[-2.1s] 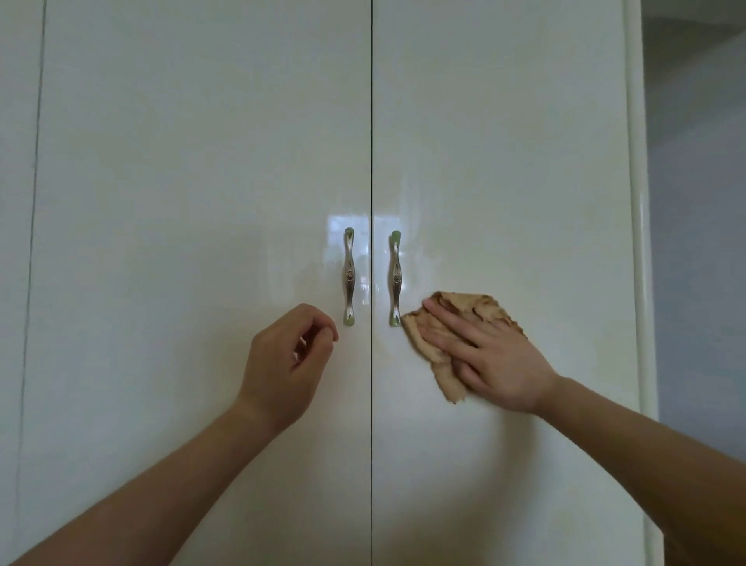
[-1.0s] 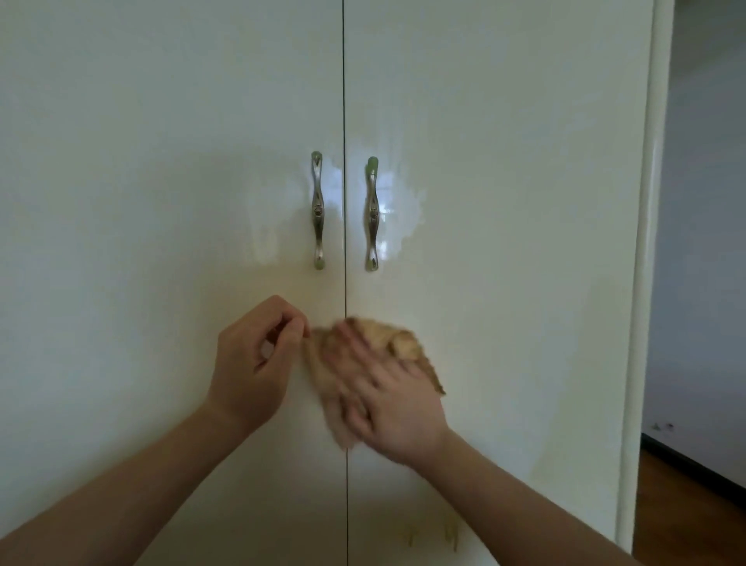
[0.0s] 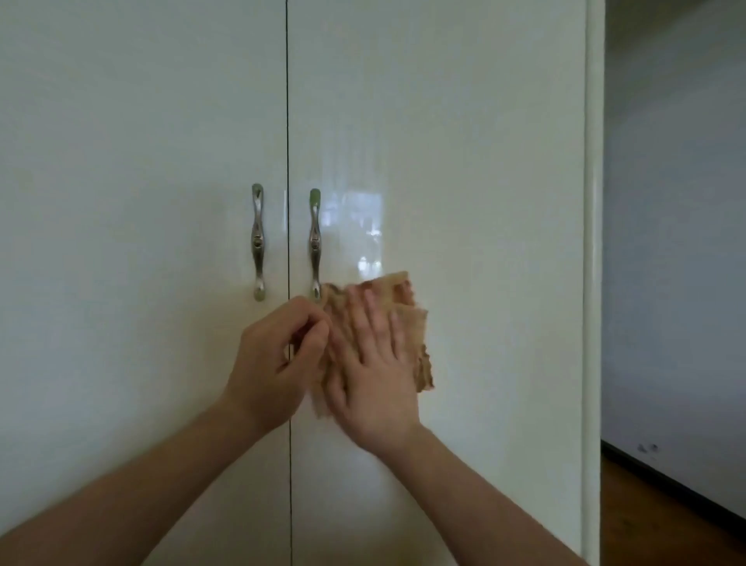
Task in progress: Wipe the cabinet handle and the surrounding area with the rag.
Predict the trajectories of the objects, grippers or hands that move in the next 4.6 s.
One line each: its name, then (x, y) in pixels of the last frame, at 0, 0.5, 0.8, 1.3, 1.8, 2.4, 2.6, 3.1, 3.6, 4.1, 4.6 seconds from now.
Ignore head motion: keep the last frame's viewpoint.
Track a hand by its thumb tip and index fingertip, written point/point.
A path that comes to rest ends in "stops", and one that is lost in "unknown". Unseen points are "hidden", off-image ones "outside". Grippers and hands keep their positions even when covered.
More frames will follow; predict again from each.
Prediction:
tan cleaning rag: (369, 338) (404, 291) (545, 208) (572, 217) (574, 387) outside (566, 421) (548, 538) outside outside (326, 520)
left hand: (318, 320)/(320, 341) (369, 211)/(370, 233) (449, 222)/(447, 230) (498, 248)/(494, 257) (513, 293)/(518, 298) (525, 448)/(526, 456) (515, 440)/(520, 450) (488, 496)/(491, 507) (429, 548)/(432, 556) (334, 556)/outside (254, 560)/outside
right hand: (336, 360)/(336, 303) (379, 320)/(358, 272) (519, 229)/(509, 181) (554, 232)/(543, 185) (551, 397)/(550, 350) outside (564, 453)/(533, 417) outside/(516, 545) outside outside (305, 561)/(289, 510)

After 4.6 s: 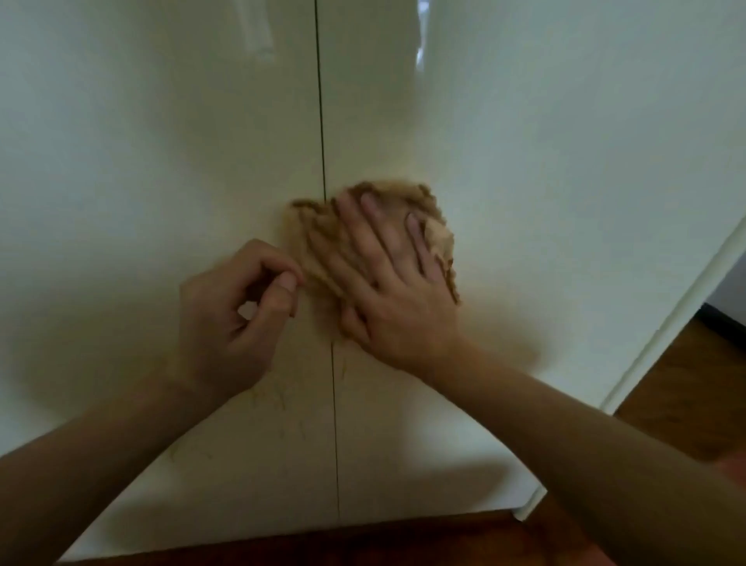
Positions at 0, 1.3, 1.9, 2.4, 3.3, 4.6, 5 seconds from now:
tan cleaning rag: (373, 245) (236, 347) (224, 469) (61, 442) (45, 432) (220, 459) (299, 463)
left hand: (283, 263)/(297, 277) (105, 349)/(126, 353) (90, 455)/(102, 462) outside outside (166, 500)/(171, 509) (231, 494)/(233, 507)
right hand: (346, 285)/(325, 225) (235, 389)/(189, 361) (239, 493)/(205, 487) (84, 469)/outside (67, 460)/outside (235, 483)/(181, 479) (319, 494)/(288, 478)

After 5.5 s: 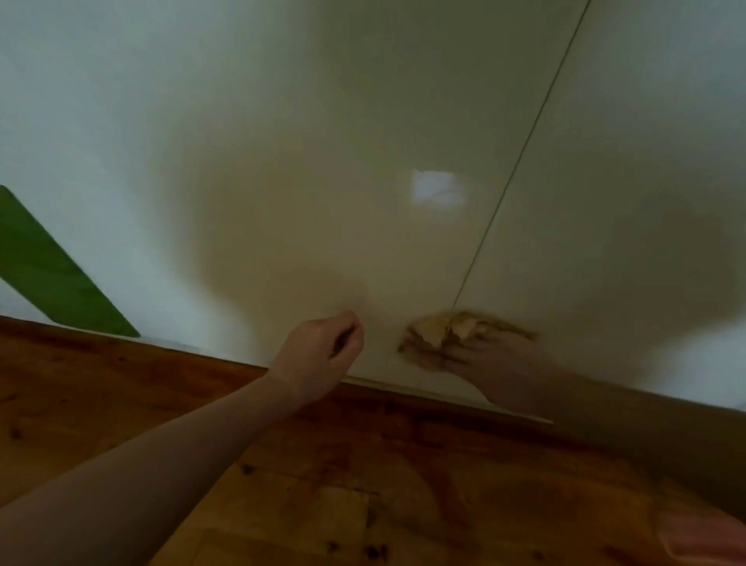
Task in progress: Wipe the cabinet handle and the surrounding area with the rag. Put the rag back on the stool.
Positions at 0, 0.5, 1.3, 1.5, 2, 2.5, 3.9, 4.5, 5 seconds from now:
tan cleaning rag: (452, 337) (508, 244) (554, 369) (578, 374) outside outside hidden hidden hidden
left hand: (358, 329)/(352, 342) (427, 323)/(411, 336) (550, 324)/(526, 336) (580, 336)/(552, 350) (677, 328)/(640, 346) outside unknown
right hand: (469, 362)/(421, 341) (520, 278)/(478, 230) (589, 405)/(540, 376) (620, 412)/(570, 382) outside/(730, 314) outside unknown

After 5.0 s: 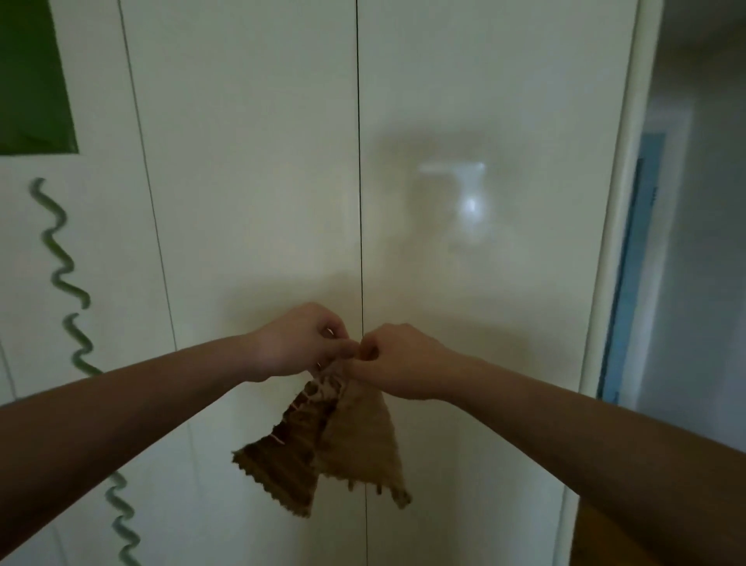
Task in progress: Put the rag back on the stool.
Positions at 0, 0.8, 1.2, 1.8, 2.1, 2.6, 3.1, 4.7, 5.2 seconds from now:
tan cleaning rag: (332, 434) (323, 362) (309, 369) (296, 321) (289, 298) (274, 197) (226, 206) (320, 270) (486, 294)
left hand: (362, 343)/(347, 357) (340, 335)/(332, 316) (256, 348)/(269, 343) (216, 271)/(220, 238) (218, 267)/(227, 243) (175, 154)/(191, 152) (169, 73)/(193, 92) (262, 159)/(334, 206) (446, 240)/(448, 246)
right hand: (333, 360)/(373, 380) (379, 283)/(367, 294) (363, 349)/(376, 324) (377, 262)/(391, 235) (360, 255)/(354, 254) (359, 119)/(351, 117) (240, 45)/(212, 43) (328, 175)/(345, 193) (507, 215)/(517, 235)

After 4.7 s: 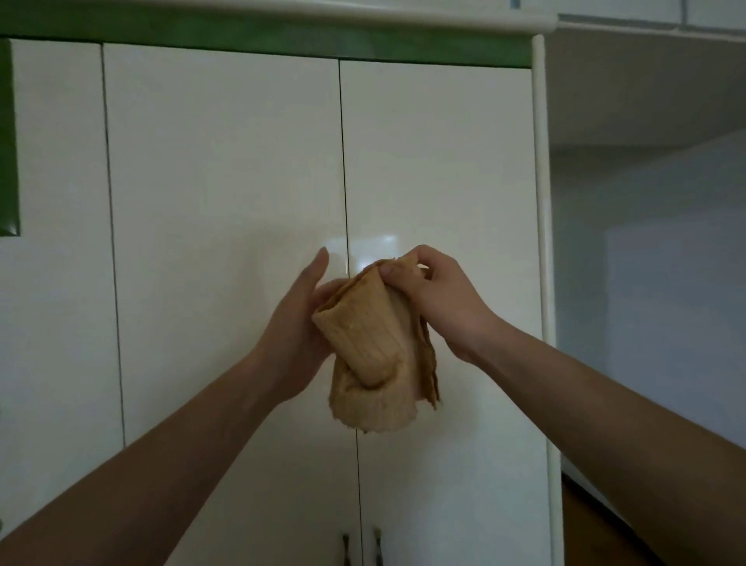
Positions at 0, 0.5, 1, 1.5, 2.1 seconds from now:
tan cleaning rag: (378, 347) (498, 354) (649, 365) outside outside
left hand: (336, 253)/(380, 289) (460, 311)/(459, 316) (622, 315)/(623, 323) (739, 536)/outside outside
right hand: (380, 264)/(394, 278) (508, 290)/(510, 304) (685, 314)/(663, 331) outside outside

